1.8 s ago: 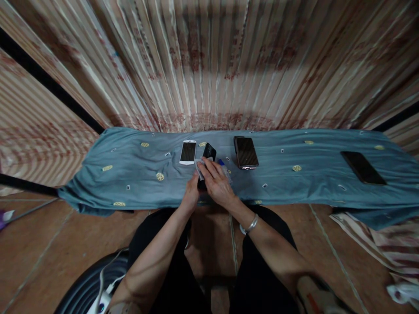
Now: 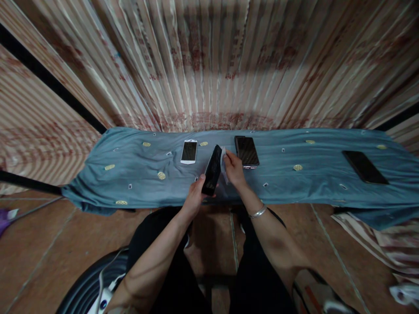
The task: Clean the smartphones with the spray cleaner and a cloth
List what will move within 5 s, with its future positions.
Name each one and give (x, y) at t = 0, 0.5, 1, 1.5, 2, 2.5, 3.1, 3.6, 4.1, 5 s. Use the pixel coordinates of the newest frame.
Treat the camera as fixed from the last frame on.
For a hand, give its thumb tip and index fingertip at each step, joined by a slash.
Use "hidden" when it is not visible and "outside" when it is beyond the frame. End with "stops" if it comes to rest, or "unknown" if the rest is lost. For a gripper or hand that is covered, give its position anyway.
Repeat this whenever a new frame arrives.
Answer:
smartphone with blue-purple gradient back: (212, 171) (209, 167) (200, 162) (191, 162) (192, 162) (196, 162) (200, 166) (200, 164) (207, 168) (212, 171)
small gray cleaning cloth: (224, 164) (218, 164) (210, 172) (202, 186) (203, 179) (198, 180) (205, 181) (194, 175) (204, 168) (217, 158)
left hand: (206, 173)/(215, 180) (203, 170)/(212, 175) (189, 166)/(201, 166) (180, 164)/(192, 161) (182, 166)/(198, 165) (190, 169)/(201, 167) (192, 168)/(207, 166) (189, 169)/(203, 168) (197, 172)/(208, 168) (206, 171)/(213, 175)
right hand: (223, 154)/(218, 150) (217, 157)/(214, 161) (206, 167)/(203, 172) (200, 181)/(197, 185) (203, 182)/(199, 176) (199, 183)/(193, 179) (206, 177)/(202, 166) (199, 192)/(186, 180) (209, 175)/(199, 162) (221, 165)/(215, 149)

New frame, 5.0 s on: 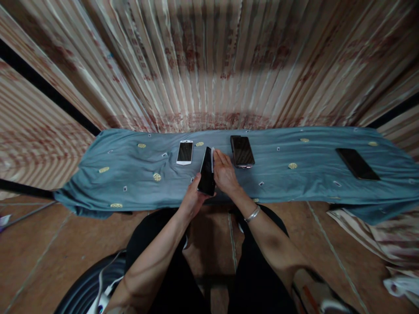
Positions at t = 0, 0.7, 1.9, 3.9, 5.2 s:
smartphone with blue-purple gradient back: (207, 172) (201, 165) (204, 171) hidden (189, 163)
small gray cleaning cloth: (213, 159) (207, 165) (204, 153) (199, 179) (187, 180)
left hand: (202, 171)/(209, 176) (196, 167)/(203, 169) (201, 172)/(207, 179) unknown
right hand: (216, 165)/(211, 150) (209, 171)/(204, 156) (209, 161)/(202, 147) (198, 174)/(196, 178) (189, 182)/(185, 178)

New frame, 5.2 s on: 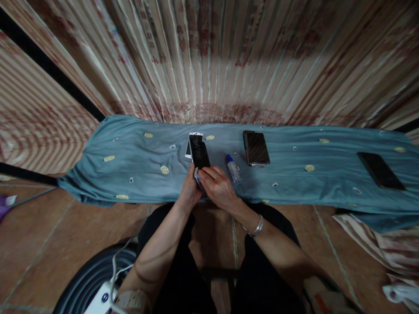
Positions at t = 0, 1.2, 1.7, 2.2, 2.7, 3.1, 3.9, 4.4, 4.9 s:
smartphone with blue-purple gradient back: (200, 157) (216, 168) (217, 168) (214, 165) (209, 161) (204, 159) (200, 157) (208, 159) hidden
small gray cleaning cloth: (197, 175) (216, 156) (222, 156) (221, 158) (213, 164) (208, 167) (196, 174) (202, 168) (205, 162)
left hand: (194, 163)/(203, 165) (212, 169)/(220, 170) (213, 168)/(221, 173) (207, 166)/(216, 170) (201, 164)/(211, 163) (197, 163)/(206, 162) (191, 162)/(205, 160) (198, 166)/(206, 161) unknown
right hand: (199, 178)/(195, 173) (221, 160)/(214, 149) (226, 157)/(221, 146) (224, 160)/(220, 149) (217, 167)/(211, 154) (213, 174)/(206, 160) (203, 184)/(194, 171) (206, 176)/(198, 162) (209, 170)/(202, 158)

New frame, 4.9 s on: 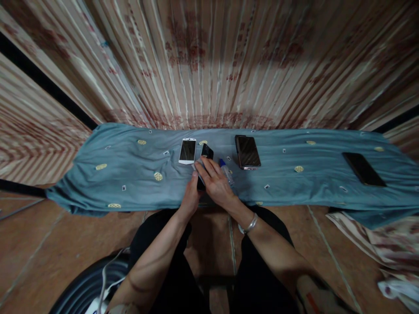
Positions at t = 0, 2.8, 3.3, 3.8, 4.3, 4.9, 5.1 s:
smartphone with blue-purple gradient back: hidden (201, 165) (192, 163) (196, 165) (205, 169) (197, 166) (195, 166)
small gray cleaning cloth: (198, 167) (206, 176) (203, 188) (214, 168) (203, 168) (191, 182) (190, 183)
right hand: (202, 175)/(194, 164) (201, 171)/(201, 171) (197, 185)/(198, 187) (212, 174)/(210, 162) (211, 175)/(201, 163) (201, 190)/(186, 179) (198, 192)/(186, 178)

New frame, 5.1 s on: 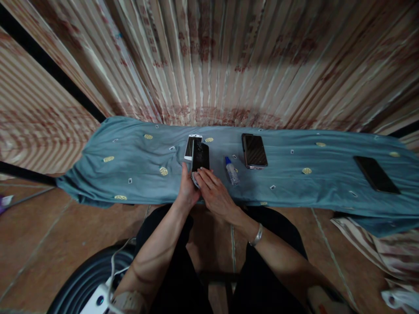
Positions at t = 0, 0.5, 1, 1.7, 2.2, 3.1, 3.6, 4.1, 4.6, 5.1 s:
smartphone with blue-purple gradient back: (200, 162) (203, 161) (211, 168) (215, 171) (219, 171) (215, 172) (215, 177) (213, 176) (215, 178) (210, 174)
small gray cleaning cloth: (195, 179) (204, 173) (216, 158) (234, 162) (238, 162) (220, 159) (214, 161) (212, 160) (218, 152) (219, 159)
left hand: (185, 162)/(202, 158) (192, 165)/(206, 161) (203, 169)/(213, 165) (201, 169)/(218, 170) (213, 175)/(205, 163) (218, 176)/(212, 167) (213, 172)/(214, 174) (210, 171)/(211, 172) (213, 174)/(213, 178) (205, 172)/(209, 173)
right hand: (203, 188)/(192, 174) (204, 181)/(200, 166) (215, 166)/(215, 152) (228, 151)/(229, 158) (233, 152)/(233, 160) (218, 162)/(212, 156) (214, 169)/(210, 156) (217, 170)/(209, 158) (222, 166)/(217, 149) (220, 166)/(217, 152)

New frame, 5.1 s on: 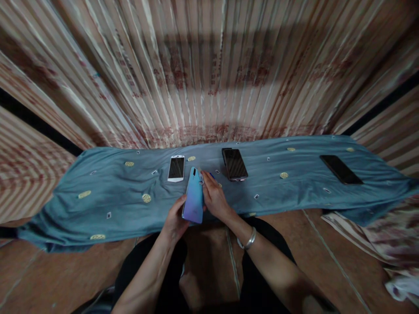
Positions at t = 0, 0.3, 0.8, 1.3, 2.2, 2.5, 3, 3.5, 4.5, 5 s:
smartphone with blue-purple gradient back: (194, 195) (195, 194) (201, 193) (202, 192) (198, 192) (199, 193) (198, 194) (198, 197) (190, 193) (200, 198)
small gray cleaning cloth: (202, 179) (202, 178) (207, 176) (205, 174) (197, 174) (197, 175) (198, 176) (197, 176) (189, 197) (200, 174)
left hand: (188, 194)/(193, 194) (191, 195)/(196, 195) (198, 196)/(200, 198) (199, 195)/(201, 196) (194, 194)/(196, 194) (196, 194)/(197, 195) (194, 195)/(197, 195) (194, 197)/(197, 199) (186, 193)/(188, 195) (195, 198)/(200, 199)
right hand: (203, 185)/(199, 172) (203, 183)/(199, 171) (207, 181)/(202, 169) (206, 181)/(202, 168) (202, 193)/(192, 175) (204, 190)/(193, 176) (205, 189)/(193, 178) (203, 187)/(193, 175) (195, 205)/(182, 187) (204, 188)/(196, 172)

